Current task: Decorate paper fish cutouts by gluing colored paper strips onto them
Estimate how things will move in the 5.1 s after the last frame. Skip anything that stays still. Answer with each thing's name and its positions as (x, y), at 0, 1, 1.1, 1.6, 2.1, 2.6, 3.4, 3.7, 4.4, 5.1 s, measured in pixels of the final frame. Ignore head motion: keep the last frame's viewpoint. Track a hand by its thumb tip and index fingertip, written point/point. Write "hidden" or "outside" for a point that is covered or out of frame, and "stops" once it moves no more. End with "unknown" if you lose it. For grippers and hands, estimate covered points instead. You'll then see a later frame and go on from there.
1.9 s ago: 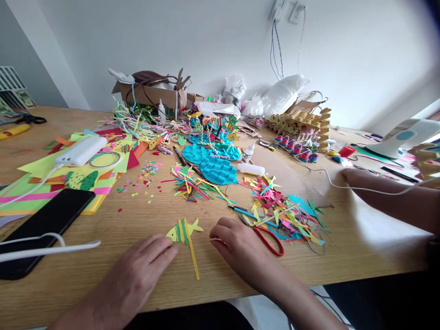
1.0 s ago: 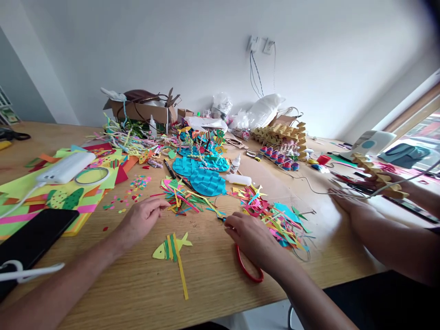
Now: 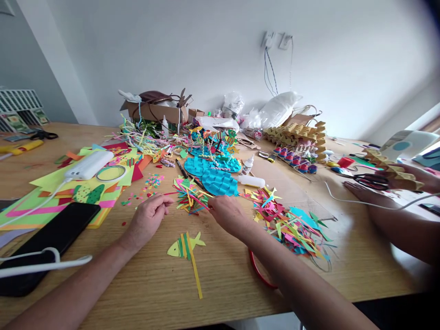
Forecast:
green paper strip: hidden hidden hidden hidden hidden (212, 187) (198, 208) (204, 214) (203, 222) (202, 227)
left hand: (165, 204)/(173, 204) (168, 208)/(177, 211) (167, 209)/(177, 211) (166, 206)/(175, 208) (166, 206)/(175, 206) (175, 201)/(178, 199) (203, 203)/(196, 211) (195, 200)/(189, 207) (202, 212)/(193, 217) (202, 214)/(198, 231)
right hand: (214, 209)/(212, 213) (209, 201)/(207, 201) (209, 200)/(206, 201) (216, 186)/(212, 187) (213, 186)/(214, 186) (211, 182)/(213, 184) (199, 216)/(200, 213) (220, 224)/(217, 227) (214, 228)/(211, 231) (213, 238)/(204, 238)

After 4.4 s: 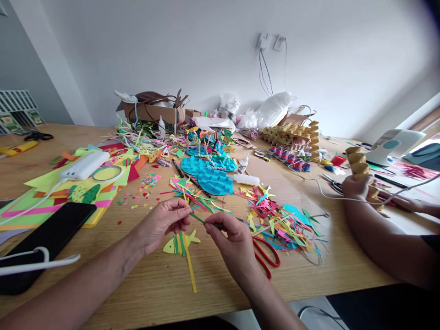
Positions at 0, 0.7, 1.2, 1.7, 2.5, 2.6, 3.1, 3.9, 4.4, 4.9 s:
green paper strip: (197, 218) (195, 222) (195, 230) (189, 242) (188, 241) (188, 241) (188, 241) (188, 241) (188, 242) (188, 245)
left hand: (195, 209)/(188, 214) (196, 210)/(192, 227) (198, 219)/(191, 224) (190, 229)/(186, 233) (185, 228)/(184, 233) (186, 228)/(184, 232) (185, 228)/(184, 232) (186, 229)/(184, 233) (184, 228)/(185, 232) (178, 227)/(187, 234)
right hand: (207, 224)/(205, 227) (206, 233)/(197, 234) (203, 240)/(197, 243) (197, 255)/(195, 265) (195, 255)/(194, 264) (195, 255)/(193, 263) (195, 256)/(193, 265) (195, 256)/(192, 264) (193, 260)/(191, 267) (209, 253)/(203, 261)

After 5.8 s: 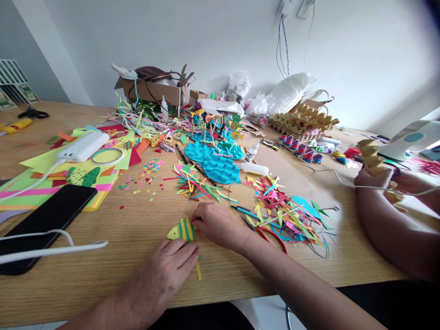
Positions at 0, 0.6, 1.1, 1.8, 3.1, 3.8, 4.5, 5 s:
yellow paper strip: (198, 267) (198, 267) (198, 267) (198, 267) (198, 267) (198, 267) (197, 262) (208, 243)
left hand: (189, 257)/(201, 253) (190, 262)/(202, 252) (172, 241)/(183, 246) (181, 248)/(191, 256) (196, 243)/(198, 254) (181, 243)/(193, 241) (189, 244)/(197, 247) (199, 241)/(199, 252)
right hand: (196, 221)/(192, 226) (196, 214)/(192, 219) (205, 267)/(207, 269) (201, 280)/(202, 284) (203, 253)/(204, 259) (206, 262)/(201, 265) (203, 268)/(205, 274) (210, 246)/(208, 246)

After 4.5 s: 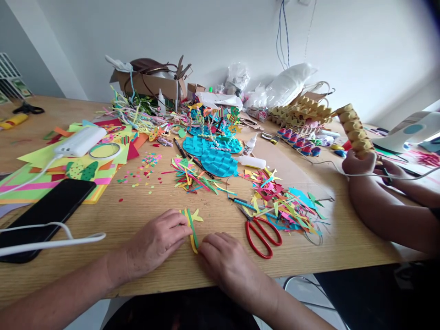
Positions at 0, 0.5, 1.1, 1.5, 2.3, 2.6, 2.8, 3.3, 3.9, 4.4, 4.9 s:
yellow paper strip: (195, 249) (205, 230) (204, 232) (208, 229) (216, 221) (202, 220) (202, 221) (198, 218) (194, 220) stops
left hand: (187, 233)/(195, 236) (197, 231)/(197, 241) (182, 223)/(193, 227) (182, 233)/(192, 229) (175, 226)/(191, 224) (193, 209)/(192, 222) (203, 208)/(191, 221) (198, 208)/(194, 212) (190, 207)/(189, 213) stops
right hand: (201, 255)/(203, 261) (208, 235)/(206, 235) (207, 233)/(206, 238) (208, 233)/(205, 238) (221, 222)/(219, 228) (216, 227)/(210, 231) (212, 231)/(206, 233) (205, 231)/(200, 236) (199, 232)/(199, 238) stops

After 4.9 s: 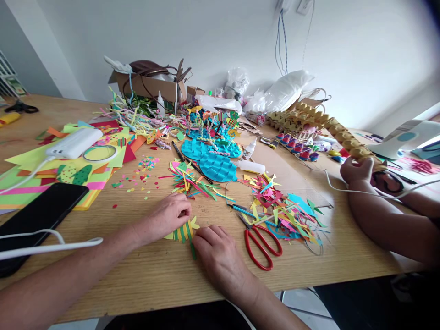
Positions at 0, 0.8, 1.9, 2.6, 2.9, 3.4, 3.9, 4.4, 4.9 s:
left hand: (187, 214)/(185, 220) (184, 211)/(186, 217) (181, 252)/(195, 245) (182, 252)/(194, 244) (179, 252)/(194, 244) (177, 252)/(193, 245) (177, 252)/(194, 245) (175, 252)/(194, 244) (150, 243)/(162, 238)
right hand: (196, 241)/(195, 248) (194, 252)/(191, 257) (193, 218)/(191, 224) (192, 221)/(191, 228) (191, 222)/(190, 228) (191, 221)/(190, 227) (192, 219)/(190, 225) (190, 218)/(188, 224) (205, 217)/(199, 219)

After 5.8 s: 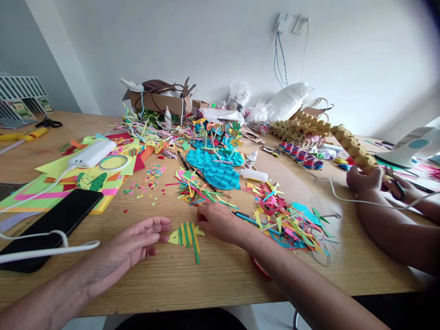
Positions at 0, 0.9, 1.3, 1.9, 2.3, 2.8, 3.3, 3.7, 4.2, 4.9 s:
yellow paper fish with green stripes: (185, 235) (185, 235) (184, 234) (183, 232) (185, 216) (187, 196) (186, 191) (185, 165) (144, 152) (136, 154)
green paper strip: (195, 243) (195, 243) (194, 241) (191, 238) (189, 221) (192, 198) (189, 194) (188, 164) (147, 153) (143, 156)
yellow paper strip: (197, 239) (197, 239) (197, 239) (193, 236) (193, 221) (196, 199) (194, 194) (192, 166) hidden hidden
left hand: (164, 229)/(171, 224) (164, 229)/(169, 224) (164, 232)/(167, 227) (163, 232)/(168, 226) (165, 215)/(171, 213) (181, 196)/(182, 194) (179, 189)/(181, 188) (187, 199)/(188, 197) (193, 223)/(198, 229) (198, 235)/(198, 237)
right hand: (201, 223)/(199, 225) (202, 224)/(195, 223) (203, 228)/(195, 220) (201, 227)/(191, 220) (199, 214)/(194, 205) (199, 190)/(202, 188) (197, 188)/(199, 187) (196, 162)/(191, 160) (153, 146)/(146, 144) (141, 152)/(142, 149)

